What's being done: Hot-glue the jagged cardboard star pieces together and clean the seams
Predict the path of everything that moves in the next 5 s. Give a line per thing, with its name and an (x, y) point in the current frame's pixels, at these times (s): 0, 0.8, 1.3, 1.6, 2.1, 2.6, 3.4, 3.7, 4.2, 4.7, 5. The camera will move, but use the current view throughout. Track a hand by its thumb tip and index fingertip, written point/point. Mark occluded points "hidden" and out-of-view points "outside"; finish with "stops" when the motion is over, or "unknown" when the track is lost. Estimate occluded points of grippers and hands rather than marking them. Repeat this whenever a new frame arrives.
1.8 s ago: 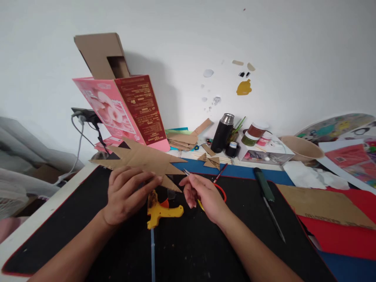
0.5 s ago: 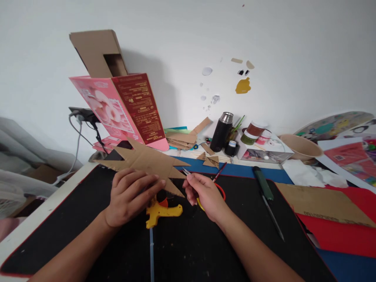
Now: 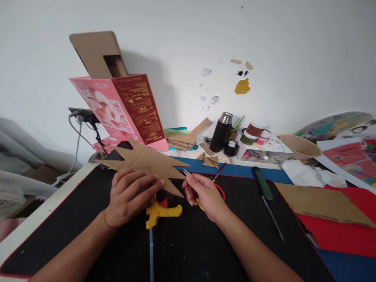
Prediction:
jagged cardboard star: (143, 164) (144, 163) (143, 163) (142, 162) (142, 163) (145, 165) (145, 165) (143, 165) (145, 171) stops
left hand: (151, 186)/(162, 183) (151, 185)/(162, 181) (150, 184)/(161, 179) (149, 179)/(157, 178) (149, 180)/(158, 177) (152, 183)/(161, 179) (149, 177)/(159, 175) (148, 174)/(158, 172) (149, 176)/(160, 169) (150, 178)/(162, 173) (150, 180)/(162, 174)
right hand: (186, 173)/(184, 188) (186, 174)/(184, 190) (186, 173)/(186, 191) (189, 170)/(189, 186) (182, 181)/(185, 180) (185, 179)/(182, 187) (193, 174)/(196, 190) (189, 176)/(189, 182) (187, 180)/(185, 175) stops

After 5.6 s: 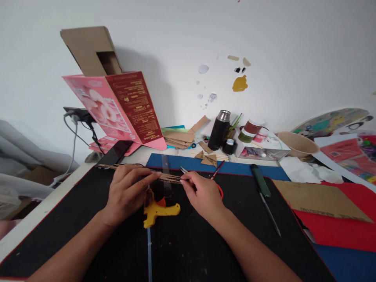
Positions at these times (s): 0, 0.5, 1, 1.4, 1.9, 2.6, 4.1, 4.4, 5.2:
jagged cardboard star: (143, 173) (144, 173) (140, 170) (139, 170) (139, 169) (137, 170) (137, 171) (136, 169) (141, 172)
left hand: (147, 179)/(160, 174) (147, 178)/(159, 174) (145, 175)/(156, 170) (144, 175)/(156, 170) (142, 174)/(155, 169) (141, 174)/(153, 168) (143, 174)/(154, 168) (141, 172)/(152, 166) (147, 179)/(160, 175)
right hand: (183, 180)/(181, 179) (183, 181)/(181, 177) (189, 174)/(190, 178) (188, 174)/(190, 179) (191, 169)/(200, 183) (187, 175)/(188, 185) (203, 158)/(202, 173) (240, 144)/(238, 163) (181, 184)/(181, 172)

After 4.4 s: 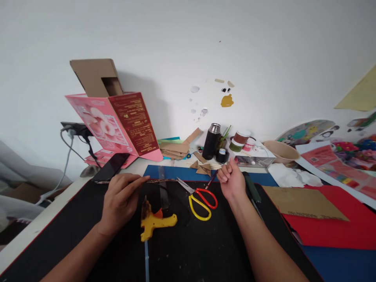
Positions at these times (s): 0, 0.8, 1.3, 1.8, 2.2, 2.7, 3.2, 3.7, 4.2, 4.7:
jagged cardboard star: (135, 181) (139, 184) stops
left hand: (139, 183)/(150, 178) (145, 190)/(157, 185) stops
right hand: (229, 153)/(229, 170) (177, 194)/(177, 182) (179, 191)/(176, 187) (181, 189)/(177, 189) (180, 190)/(178, 181) (180, 191)/(177, 189) (182, 190)/(178, 189) (180, 190)/(178, 184) (181, 191)/(177, 188) (183, 188)/(179, 186)

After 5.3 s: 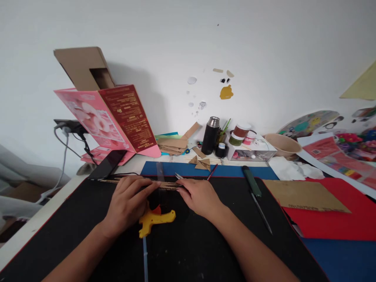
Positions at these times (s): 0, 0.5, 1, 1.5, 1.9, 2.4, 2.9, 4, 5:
jagged cardboard star: (140, 183) (139, 183) (134, 180) (136, 179) (134, 179) (135, 180) (135, 180) (125, 179) (119, 176)
yellow hot glue gun: (149, 219) (149, 219) (149, 219) (149, 219) (149, 219) (149, 219) (149, 219) (149, 221) (190, 171)
left hand: (144, 188)/(158, 184) (144, 188)/(158, 183) (142, 186)/(154, 179) (148, 191)/(160, 183) (145, 188)/(158, 181) (146, 189)/(158, 181) (146, 188)/(159, 182) (137, 175)/(144, 170) (130, 176)/(141, 168)
right hand: (178, 189)/(175, 183) (180, 187)/(176, 184) (182, 180)/(178, 181) (177, 185)/(174, 186) (182, 179)/(178, 184) (177, 184)/(176, 185) (176, 184)/(175, 187) (154, 230)/(153, 214) (186, 170)/(180, 182)

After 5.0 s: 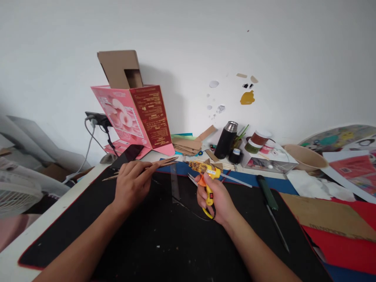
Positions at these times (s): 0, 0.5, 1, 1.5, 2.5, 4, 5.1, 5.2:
right hand: (204, 172)/(195, 182) (199, 176)/(193, 188) (198, 176)/(195, 190) (197, 176)/(196, 191) (197, 176)/(196, 192) (197, 177)/(199, 197) (198, 177)/(197, 194) (198, 176)/(198, 193)

